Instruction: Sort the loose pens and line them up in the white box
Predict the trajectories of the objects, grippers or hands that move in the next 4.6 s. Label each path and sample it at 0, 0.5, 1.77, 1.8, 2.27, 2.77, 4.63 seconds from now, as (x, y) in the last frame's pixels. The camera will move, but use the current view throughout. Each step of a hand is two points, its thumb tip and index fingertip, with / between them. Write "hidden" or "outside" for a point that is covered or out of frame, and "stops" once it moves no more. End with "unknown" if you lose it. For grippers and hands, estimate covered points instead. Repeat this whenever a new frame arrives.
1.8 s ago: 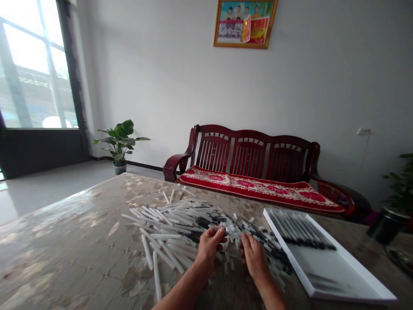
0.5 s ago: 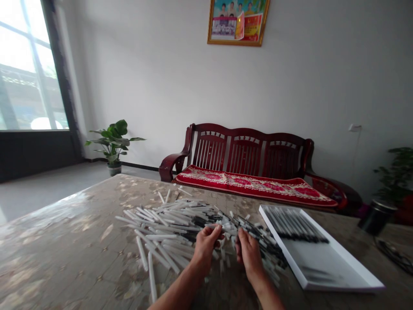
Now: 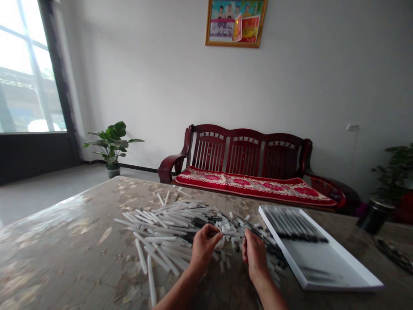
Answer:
translucent white pen: (227, 233) (217, 218) (219, 229) (219, 229) (221, 231) (226, 237) (306, 256)
left hand: (224, 234)/(219, 234) (218, 227)/(218, 229) (222, 228)/(217, 231) (222, 228)/(217, 231) (222, 230)/(219, 232) (229, 237)/(224, 236) (227, 235)/(225, 234)

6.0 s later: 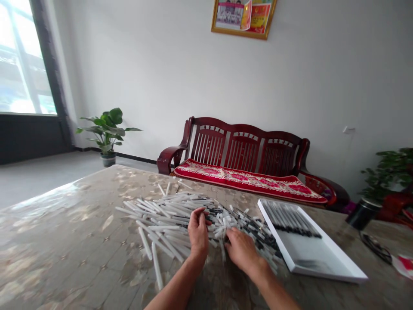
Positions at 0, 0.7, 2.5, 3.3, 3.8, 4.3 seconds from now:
translucent white pen: hidden hidden (164, 191) (200, 213) (205, 213) (213, 213)
left hand: (203, 212)/(204, 210) (193, 209)/(193, 206) (159, 196)/(165, 193) (202, 216)/(208, 216) (219, 223)/(223, 222) (221, 224)/(223, 223)
right hand: (230, 243)/(226, 242) (209, 226)/(206, 223) (175, 243)/(169, 231) (210, 225)/(202, 210) (224, 206)/(217, 205) (254, 222)/(250, 220)

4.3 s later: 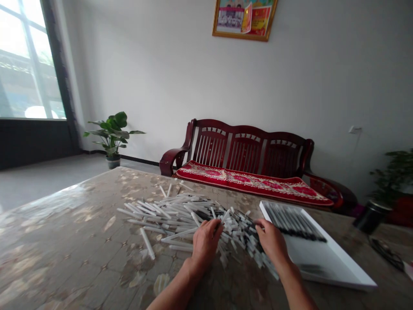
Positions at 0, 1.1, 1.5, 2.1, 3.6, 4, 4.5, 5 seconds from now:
translucent white pen: (214, 215) (214, 215) (213, 215) (205, 217) (214, 227) (213, 227) (221, 227) (220, 227)
thin black pen refill: (253, 223) (250, 228) (249, 229) (231, 231) hidden hidden hidden hidden
left hand: (221, 227)/(223, 226) (219, 227)/(222, 225) (217, 227)/(221, 224) (211, 216)/(211, 218) (226, 227)/(222, 227) (225, 226)/(222, 226) (229, 227)/(225, 227) (230, 227)/(225, 227)
right hand: (255, 224)/(251, 223) (257, 231)/(250, 232) (256, 233)/(250, 235) (242, 236)/(237, 237) (265, 242)/(262, 246) (261, 242)/(258, 245) (242, 229)/(239, 228) (241, 230)/(239, 229)

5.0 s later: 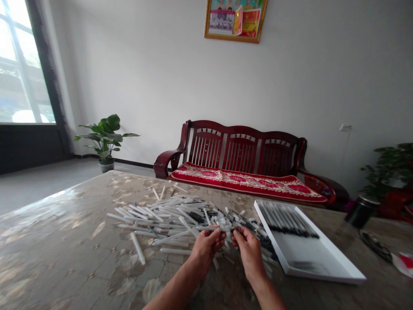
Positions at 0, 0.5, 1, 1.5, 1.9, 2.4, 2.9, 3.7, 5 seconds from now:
right hand: (233, 230)/(232, 229) (229, 233)/(226, 228) (233, 231)/(232, 227) (231, 232)/(230, 228) (232, 232)/(230, 230) (235, 231)/(234, 243) (235, 232)/(233, 242) (233, 233)/(232, 243) (242, 227)/(237, 233)

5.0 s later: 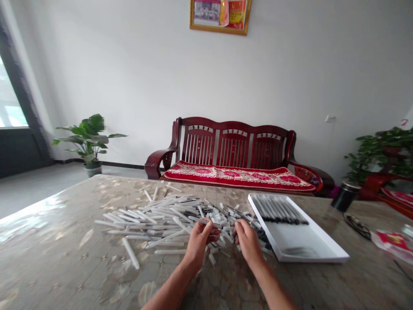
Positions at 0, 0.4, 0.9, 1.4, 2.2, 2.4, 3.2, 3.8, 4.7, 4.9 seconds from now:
translucent white pen: (212, 224) (203, 216) (201, 215) (202, 213) (227, 222) (228, 222) (227, 224) (226, 226) (277, 227) (293, 234)
left hand: (213, 220)/(211, 224) (209, 218)/(211, 224) (210, 218)/(212, 224) (213, 220)/(214, 225) (214, 230)/(220, 228) (215, 230)/(220, 228) (216, 232)/(221, 231) (216, 230)/(220, 229) (211, 228)/(216, 220) (209, 228)/(215, 222)
right hand: (237, 221)/(231, 227) (254, 232)/(251, 230) (253, 232)/(250, 230) (254, 233)/(249, 231) (238, 218)/(236, 218) (239, 218)/(237, 218) (237, 220)/(235, 219) (234, 220)/(232, 216) (283, 231)/(274, 227) (307, 239)/(297, 234)

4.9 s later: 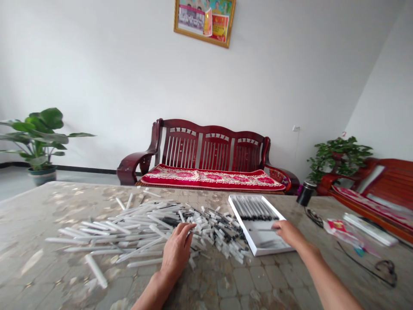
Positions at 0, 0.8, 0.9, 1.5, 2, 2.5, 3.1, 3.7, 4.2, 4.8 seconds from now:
left hand: (189, 233)/(196, 226) (171, 221)/(176, 216) (162, 221)/(167, 216) (170, 220)/(176, 223) (180, 219)/(182, 225) (186, 221)/(183, 222) (181, 218)/(177, 223) (184, 224)/(187, 223) (183, 227)/(190, 219) (186, 230)/(195, 225)
right hand: (278, 234)/(270, 230) (234, 227)/(228, 225) (213, 236)/(206, 235) (196, 229)/(195, 230) (219, 226)/(215, 226) (233, 234)/(227, 233) (217, 229)/(210, 230) (215, 223)/(209, 221) (220, 221)/(214, 220) (218, 224)/(211, 225)

